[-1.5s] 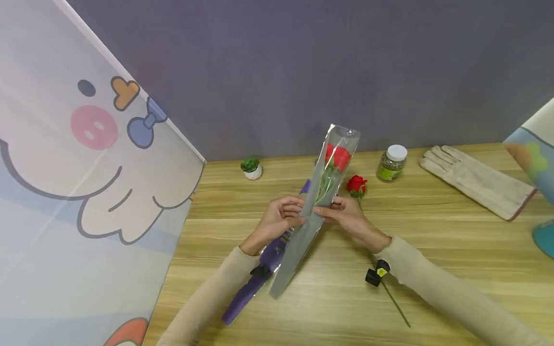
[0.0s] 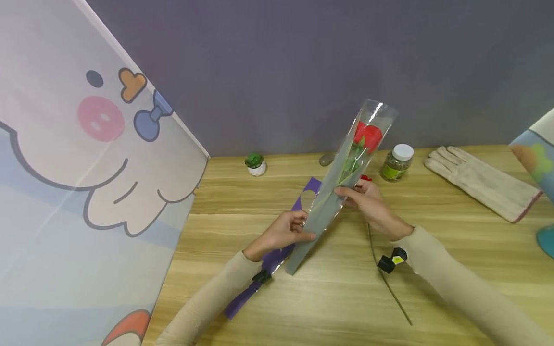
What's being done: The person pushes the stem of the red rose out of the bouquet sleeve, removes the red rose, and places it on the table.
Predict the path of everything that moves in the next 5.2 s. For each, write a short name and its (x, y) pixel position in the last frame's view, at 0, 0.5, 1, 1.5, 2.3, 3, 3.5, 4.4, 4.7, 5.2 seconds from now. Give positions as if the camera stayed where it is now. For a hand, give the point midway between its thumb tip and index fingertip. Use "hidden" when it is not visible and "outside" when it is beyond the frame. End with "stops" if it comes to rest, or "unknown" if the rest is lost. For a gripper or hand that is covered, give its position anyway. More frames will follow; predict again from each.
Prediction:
large red rose with green leaves: (350, 168) (355, 160) (355, 160) (357, 160) (358, 160) (357, 159) (359, 162) (358, 161) (372, 155) (376, 148)
clear and gray bouquet sleeve: (334, 192) (341, 184) (342, 184) (342, 184) (342, 182) (342, 183) (344, 184) (343, 188) (349, 186) (352, 182)
left hand: (316, 235) (320, 237) (324, 237) (321, 236) (320, 234) (322, 230) (326, 231) (330, 230) (331, 235) (334, 229)
right hand: (340, 187) (347, 179) (348, 178) (346, 180) (345, 182) (343, 186) (345, 189) (342, 198) (349, 188) (349, 187)

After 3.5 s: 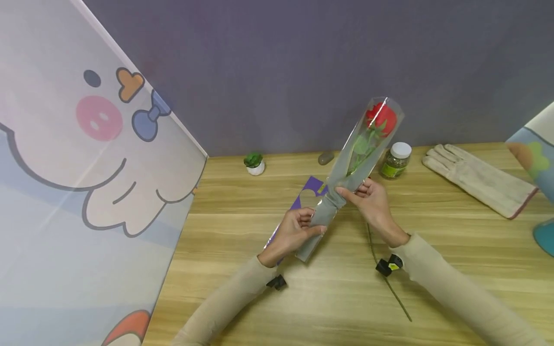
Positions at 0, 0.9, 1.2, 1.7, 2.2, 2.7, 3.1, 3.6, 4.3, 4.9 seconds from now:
large red rose with green leaves: (358, 161) (357, 159) (371, 154) (375, 146) (366, 153) (370, 155) (380, 155) stops
clear and gray bouquet sleeve: (344, 183) (342, 186) (348, 184) (351, 181) (346, 186) (348, 185) (355, 183) stops
left hand: (326, 229) (330, 229) (331, 233) (334, 228) stops
right hand: (344, 187) (341, 196) (348, 187) (348, 185) (342, 192) (349, 186) (365, 172) (367, 172) (360, 179) (354, 186)

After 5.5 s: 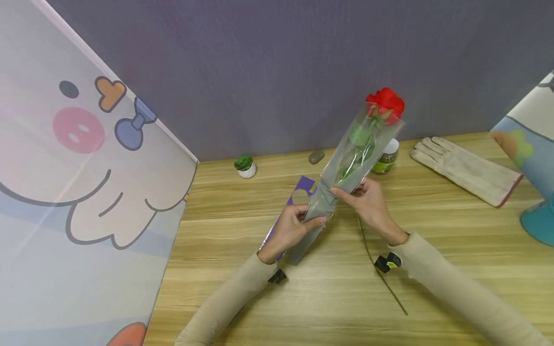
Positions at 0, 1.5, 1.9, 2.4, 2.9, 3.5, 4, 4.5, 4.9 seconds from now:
large red rose with green leaves: (362, 151) (380, 145) (381, 144) (380, 143) (367, 147) (373, 152) (378, 158) (377, 160) (374, 160)
clear and gray bouquet sleeve: (339, 183) (348, 184) (347, 184) (346, 184) (339, 190) (340, 192) (342, 194) (342, 196) (340, 198)
left hand: (326, 224) (330, 227) (330, 228) (329, 224) (335, 214) (330, 222) (327, 229) (330, 226) (327, 229)
right hand: (337, 189) (347, 185) (349, 186) (349, 186) (339, 193) (361, 170) (374, 158) (369, 164) (364, 167)

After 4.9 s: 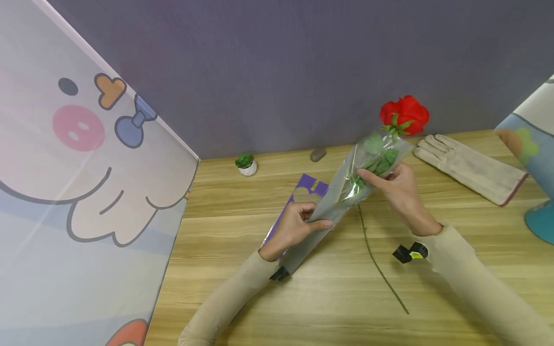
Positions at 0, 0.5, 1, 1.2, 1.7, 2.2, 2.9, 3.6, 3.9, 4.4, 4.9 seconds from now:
large red rose with green leaves: (376, 159) (375, 160) (381, 159) (384, 159) (378, 161) (375, 162) (367, 170) (367, 173) (374, 169) (377, 167) (386, 165)
clear and gray bouquet sleeve: (341, 197) (339, 201) (342, 200) (343, 200) (338, 200) (336, 200) (327, 202) (327, 205) stops
left hand: (328, 228) (328, 228) (331, 229) (331, 228) (333, 222) (331, 219) (317, 225) (315, 229) stops
right hand: (366, 166) (363, 169) (369, 167) (371, 166) (365, 173) (365, 171) (384, 158) (387, 156) (397, 147) (397, 149) (402, 147)

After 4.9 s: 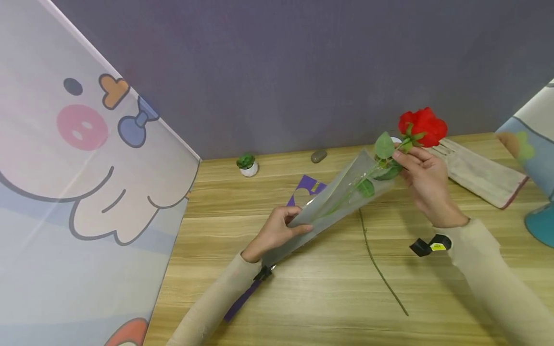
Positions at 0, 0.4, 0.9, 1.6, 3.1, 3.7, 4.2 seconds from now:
large red rose with green leaves: (386, 166) (404, 150) (423, 138) hidden (407, 226) stops
clear and gray bouquet sleeve: (325, 208) (316, 209) (303, 211) (279, 215) (273, 218) stops
left hand: (312, 230) (300, 229) (288, 224) (270, 224) (257, 224) stops
right hand: (402, 149) (418, 132) (444, 116) unknown

